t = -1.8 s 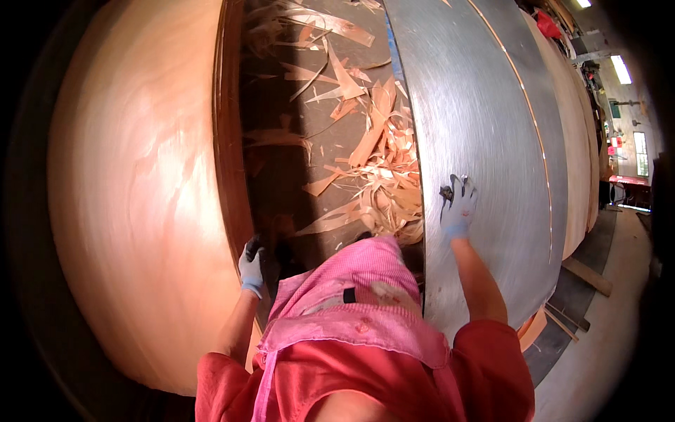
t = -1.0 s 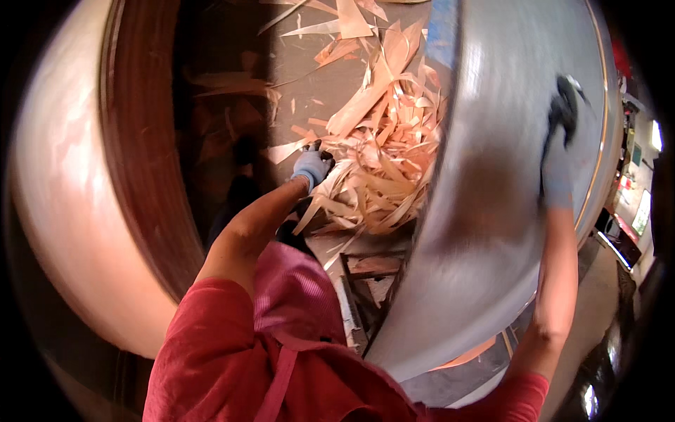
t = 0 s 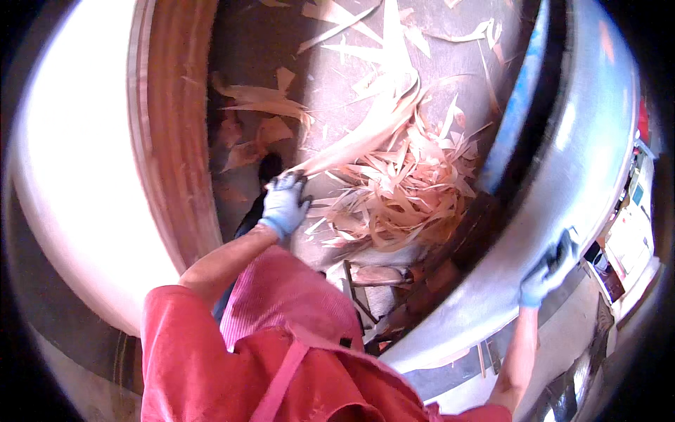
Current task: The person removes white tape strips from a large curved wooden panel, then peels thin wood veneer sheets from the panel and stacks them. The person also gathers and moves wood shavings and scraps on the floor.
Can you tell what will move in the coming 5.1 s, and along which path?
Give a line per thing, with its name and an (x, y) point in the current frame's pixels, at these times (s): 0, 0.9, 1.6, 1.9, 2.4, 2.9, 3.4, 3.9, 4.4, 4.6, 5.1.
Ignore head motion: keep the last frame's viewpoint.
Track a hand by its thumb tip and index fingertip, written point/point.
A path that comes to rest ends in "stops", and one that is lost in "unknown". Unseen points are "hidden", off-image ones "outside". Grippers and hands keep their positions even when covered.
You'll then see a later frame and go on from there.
long tapered veneer strip: (371, 129) (136, 114) hidden hidden hidden hidden hidden hidden hidden hidden hidden
left hand: (307, 200)/(303, 177) (180, 260)/(167, 231) unknown
right hand: (552, 253)/(567, 233) (540, 226)/(560, 209) (538, 233)/(551, 218) (581, 174)/(600, 152) unknown

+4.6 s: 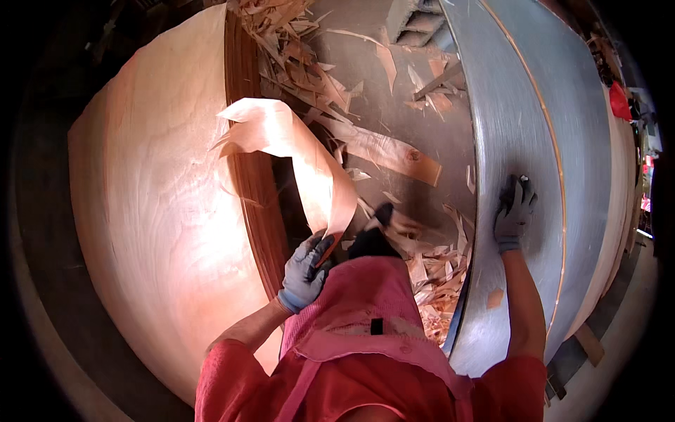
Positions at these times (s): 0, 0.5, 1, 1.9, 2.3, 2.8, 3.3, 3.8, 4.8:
long tapered veneer strip: (295, 142) (345, 171) (346, 163) (308, 180) (329, 195) (332, 199) (325, 191) (332, 166) (126, 180)
wide veneer strip with a knot: (382, 151) (382, 151) (382, 151) (382, 151) (382, 151) (371, 154) (360, 194) (356, 158) (116, 206)
left hand: (325, 266)/(331, 237) (385, 264)/(395, 243) (332, 204)/(333, 186) (300, 222)/(298, 210) (338, 241)/(336, 235) (341, 243)/(339, 239) (335, 247)/(332, 239) (334, 214)/(329, 195) (130, 197)/(132, 192)
right hand: (508, 199)/(516, 176) (510, 200)/(517, 177) (509, 201)/(518, 178) (406, 216)/(409, 211) (404, 167)/(412, 154) (395, 179)/(401, 166) (364, 198)/(368, 193) (399, 158)/(395, 145) (488, 105)/(489, 84)

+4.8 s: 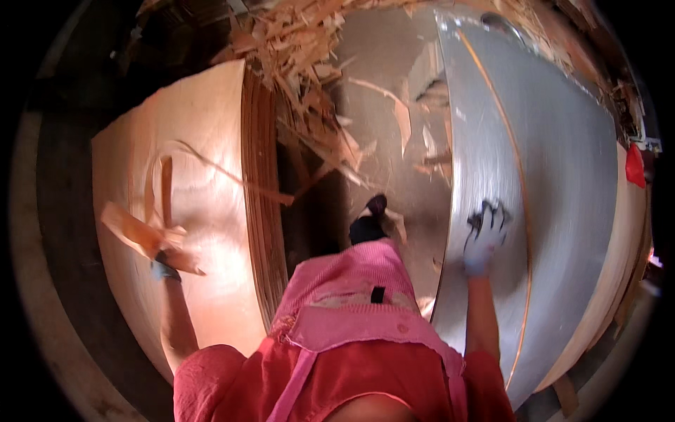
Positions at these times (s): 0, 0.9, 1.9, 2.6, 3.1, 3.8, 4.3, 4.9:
long tapered veneer strip: (153, 216) (159, 184) (171, 180) (165, 157) (160, 147) (167, 156) (170, 160) (151, 138)
wide veneer strip with a knot: (142, 236) (199, 193) (232, 202) (226, 186) (223, 166) (231, 178) (231, 161) (209, 146)
curled forked veneer strip: hidden hidden hidden hidden (289, 43) (289, 43) (273, 50) (240, 45)
left hand: (156, 233)/(157, 227) (175, 179)/(177, 177) (200, 183)/(196, 184) (198, 161)/(195, 161) (201, 136)/(199, 139) (225, 133)/(224, 142) (217, 150)/(215, 157) (194, 132)/(194, 139)
right hand: (479, 228)/(488, 207) (460, 78)/(455, 53) (473, 87)/(464, 64) (476, 91)/(467, 71) (441, 43)/(433, 29) (327, 24)/(326, 24) (296, 51)/(300, 51) (272, 40)/(259, 44)

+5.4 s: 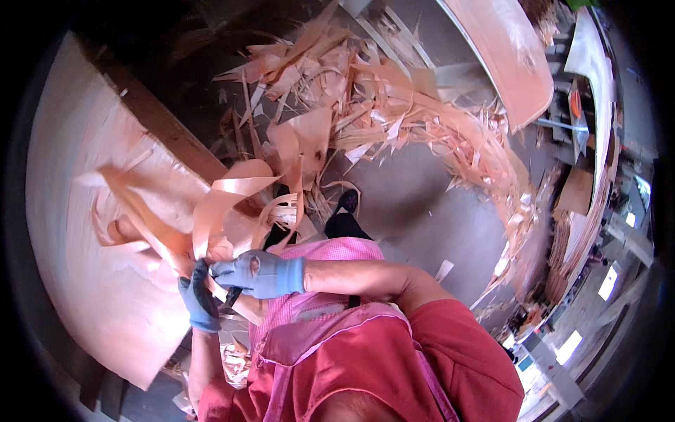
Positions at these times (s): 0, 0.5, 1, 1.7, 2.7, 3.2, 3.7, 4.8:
long tapered veneer strip: (137, 211) (98, 250) (106, 225) (108, 209) (114, 200) (110, 194) (117, 204) (124, 189)
wide veneer strip with a knot: (216, 290) (190, 286) (195, 248) (194, 253) (198, 254) (199, 250) (195, 255) (184, 239)
curled forked veneer strip: (221, 195) (182, 193) (194, 162) (200, 150) (198, 144) (199, 140) (193, 146) (188, 116)
left hand: (199, 263)/(198, 255) (160, 281)/(154, 271) (172, 228)/(174, 226) (176, 229)/(176, 226) (174, 225)/(176, 226) (175, 223)/(177, 223) (172, 226)/(173, 226) (170, 209)/(170, 201)
right hand: (235, 288)/(223, 282) (291, 214)/(282, 200) (427, 235)/(428, 227) (401, 237)/(399, 227) (399, 264)/(399, 255) (401, 266)/(401, 257) (397, 271)/(393, 261) (411, 360)/(421, 356)

